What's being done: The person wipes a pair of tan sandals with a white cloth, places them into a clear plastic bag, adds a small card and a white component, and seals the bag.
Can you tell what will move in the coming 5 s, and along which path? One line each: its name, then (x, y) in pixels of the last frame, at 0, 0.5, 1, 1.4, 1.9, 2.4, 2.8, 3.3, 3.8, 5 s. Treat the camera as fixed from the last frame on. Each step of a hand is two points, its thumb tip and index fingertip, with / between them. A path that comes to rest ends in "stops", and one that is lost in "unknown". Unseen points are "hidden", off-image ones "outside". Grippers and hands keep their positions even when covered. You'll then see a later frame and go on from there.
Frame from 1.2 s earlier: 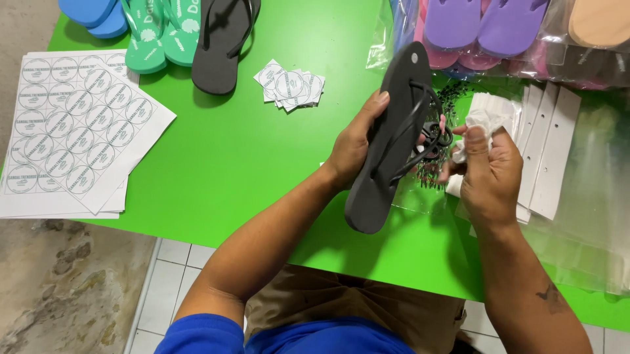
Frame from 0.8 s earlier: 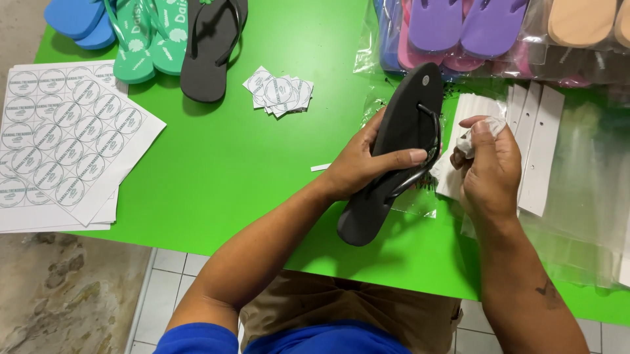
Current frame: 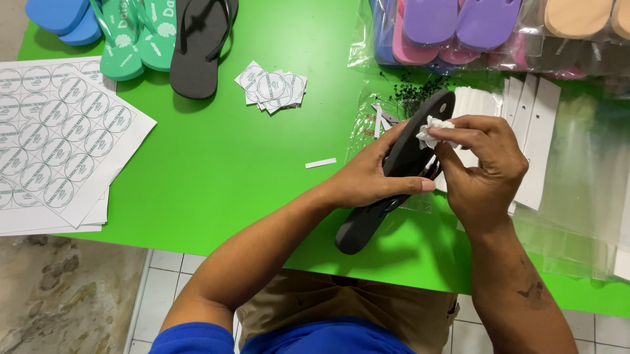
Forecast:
black flip-flop with pink flower: (399, 169) (401, 174) (397, 166) (395, 158) (380, 138) (360, 117) (362, 115) (333, 105) (365, 130) (325, 108)
crumpled white cloth: (435, 132) (446, 128) (467, 116) (444, 134) (415, 143) (410, 154) (370, 175) (365, 186) (427, 144) (395, 158)
left hand: (431, 186)/(432, 119) (433, 195)/(440, 129) (417, 149)/(429, 121) (405, 135)/(418, 113) (375, 106)/(387, 98) (339, 86)/(354, 76) (327, 98)/(334, 83) (292, 82)/(298, 72) (354, 90)/(363, 80) (289, 76)/(290, 60)
right hand: (436, 132)/(437, 126) (438, 128)/(446, 123) (451, 121)/(480, 104) (438, 131)/(449, 126) (408, 146)/(422, 137) (402, 159)/(414, 149) (362, 178)/(365, 169) (364, 194)/(362, 183) (421, 146)/(431, 140) (392, 163)/(398, 155)

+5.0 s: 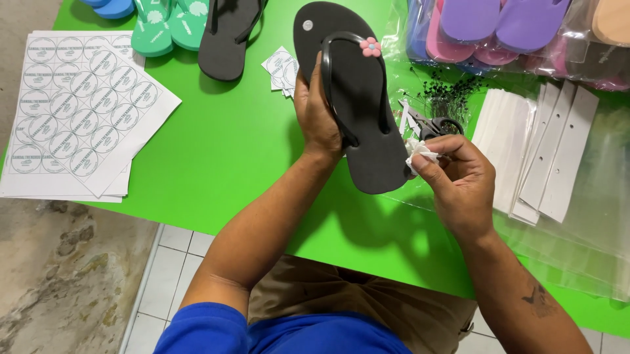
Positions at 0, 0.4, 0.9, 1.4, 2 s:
black flip-flop with pink flower: (352, 98) (343, 95) (425, 99) (416, 86) (465, 134)
crumpled white cloth: (420, 154) (425, 151) (535, 113) (524, 117) (582, 102)
left hand: (320, 62)/(321, 47) (299, 69)/(292, 53) (328, 57)/(354, 37) (335, 66)/(342, 47) (421, 137)/(436, 126)
right hand: (416, 159)/(424, 152) (419, 157)/(434, 149) (528, 115)/(549, 119) (520, 115)/(534, 119) (573, 106)/(591, 114)

